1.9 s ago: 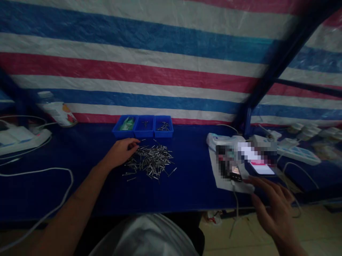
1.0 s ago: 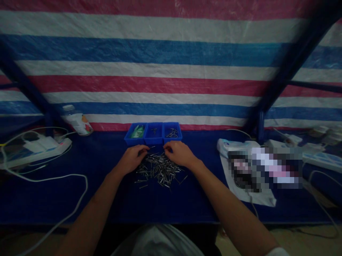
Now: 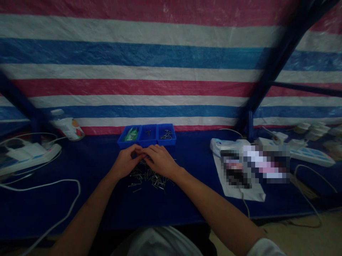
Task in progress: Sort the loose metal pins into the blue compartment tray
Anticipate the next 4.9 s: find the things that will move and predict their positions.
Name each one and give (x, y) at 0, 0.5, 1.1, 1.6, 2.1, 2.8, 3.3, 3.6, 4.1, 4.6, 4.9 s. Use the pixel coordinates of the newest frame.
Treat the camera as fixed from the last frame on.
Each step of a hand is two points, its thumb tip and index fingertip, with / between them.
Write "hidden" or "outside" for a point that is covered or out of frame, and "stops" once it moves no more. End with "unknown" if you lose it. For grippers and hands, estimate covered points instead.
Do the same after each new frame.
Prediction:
thin metal pin: (146, 154) (146, 149) (164, 136) hidden hidden hidden hidden hidden hidden hidden hidden
thin metal pin: hidden hidden (146, 149) (146, 149) (146, 149) hidden hidden hidden hidden (148, 142) (161, 138)
left hand: (146, 153)/(143, 153) (140, 148)/(141, 144) (143, 150)/(145, 152) (142, 154)/(141, 153) (140, 154)/(141, 151) (149, 148)/(150, 145) (149, 148)/(149, 155) (146, 145)/(147, 151) (148, 147)/(147, 152) (145, 145)/(145, 150) (146, 150)/(145, 151)
right hand: (145, 158)/(140, 153) (153, 144)/(151, 142) (167, 132)/(166, 136) (228, 171)/(232, 162) (179, 153)/(176, 149) (156, 148)/(153, 147) (154, 149)/(149, 146) (155, 147)/(148, 146) (151, 145)/(151, 143) (153, 139)/(154, 144) (165, 133)/(166, 140)

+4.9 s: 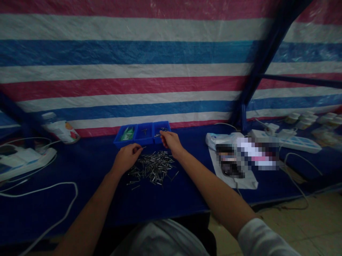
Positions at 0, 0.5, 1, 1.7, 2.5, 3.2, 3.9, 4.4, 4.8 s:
thin metal pin: (144, 147) (144, 147) (146, 147) (152, 140) (158, 133) (161, 132) hidden hidden hidden
left hand: (143, 148)/(142, 149) (141, 148)/(142, 147) (143, 147)/(143, 149) (145, 146)/(142, 141) (141, 143)/(141, 141) (138, 156)/(140, 153) (136, 155)/(139, 149) (140, 145)/(139, 145) (147, 147)/(144, 147)
right hand: (160, 131)/(161, 137) (161, 132)/(160, 135) (152, 146)/(147, 138) (147, 148)/(142, 148) (161, 129)/(162, 135) (158, 135)/(158, 139) (153, 140)/(153, 142) (150, 141)/(151, 146) (147, 143)/(150, 151)

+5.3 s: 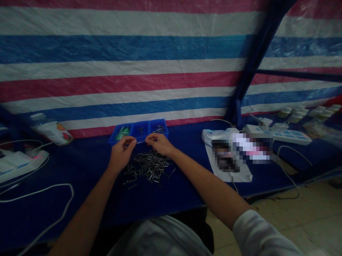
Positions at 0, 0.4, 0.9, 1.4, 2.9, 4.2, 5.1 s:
thin metal pin: (141, 142) (152, 134) hidden hidden hidden hidden hidden
left hand: (136, 140)/(136, 140) (140, 145)/(139, 145) (143, 151)/(144, 150) (143, 152)/(145, 154) (141, 151)/(142, 150) (139, 149)/(140, 148) (138, 143)/(137, 142)
right hand: (146, 140)/(145, 142) (156, 128)/(156, 135) (150, 137)/(149, 139) (148, 150)/(148, 151) (148, 150)/(148, 151) (143, 150)/(145, 148) (146, 140)/(144, 141)

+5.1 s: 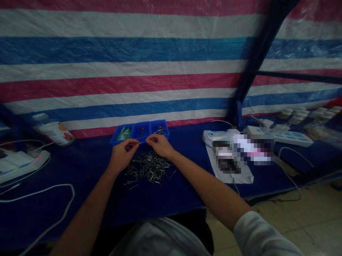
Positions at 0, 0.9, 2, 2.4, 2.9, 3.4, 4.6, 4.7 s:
left hand: (139, 144)/(139, 142) (137, 147)/(141, 143) (138, 157)/(144, 153) (140, 156)/(144, 156) (138, 156)/(143, 156) (141, 152)/(144, 152) (142, 144)/(139, 145) (141, 144)/(138, 145)
right hand: (147, 140)/(145, 141) (145, 142)/(142, 143) (151, 138)/(149, 139) (145, 155)/(143, 153) (148, 152)/(142, 151) (150, 148)/(142, 148) (145, 134)/(152, 144) (144, 134)/(149, 144)

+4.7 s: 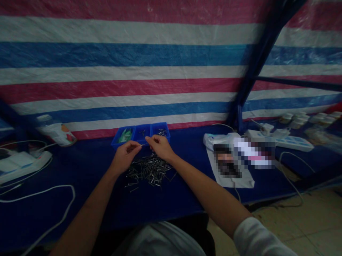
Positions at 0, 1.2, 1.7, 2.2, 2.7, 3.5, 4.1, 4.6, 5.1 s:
thin metal pin: (144, 144) (158, 134) (157, 136) (157, 127) (158, 129) hidden hidden hidden hidden
thin metal pin: hidden hidden hidden hidden hidden (145, 148) (143, 145) (157, 128) (163, 131)
right hand: (145, 137)/(150, 146) (161, 130)/(161, 137) (159, 132)/(159, 138) (159, 131)/(158, 135) (160, 131)/(159, 134) (148, 142)/(146, 144) (146, 142)/(148, 148) (159, 128)/(159, 131) (164, 130)/(170, 135)

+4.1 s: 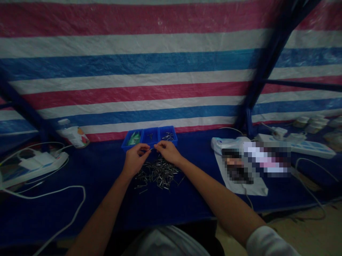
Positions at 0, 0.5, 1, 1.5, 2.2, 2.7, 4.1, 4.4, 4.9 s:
thin metal pin: (152, 148) (165, 131) (171, 134) (173, 137) hidden hidden hidden hidden hidden
left hand: (151, 149)/(150, 147) (148, 148)/(147, 147) (149, 149)/(149, 148) (150, 150)/(150, 149) (152, 152)/(152, 150) (160, 161)/(160, 158) (153, 156)/(156, 154) (151, 152)/(154, 151) (152, 151)/(153, 147)
right hand: (154, 145)/(156, 150) (167, 131)/(167, 134) (173, 134)/(178, 139) (174, 134)/(176, 138) (177, 131)/(175, 134) (162, 145)/(160, 145) (160, 152)/(158, 153) (160, 149)/(157, 150) (156, 152)/(150, 146)

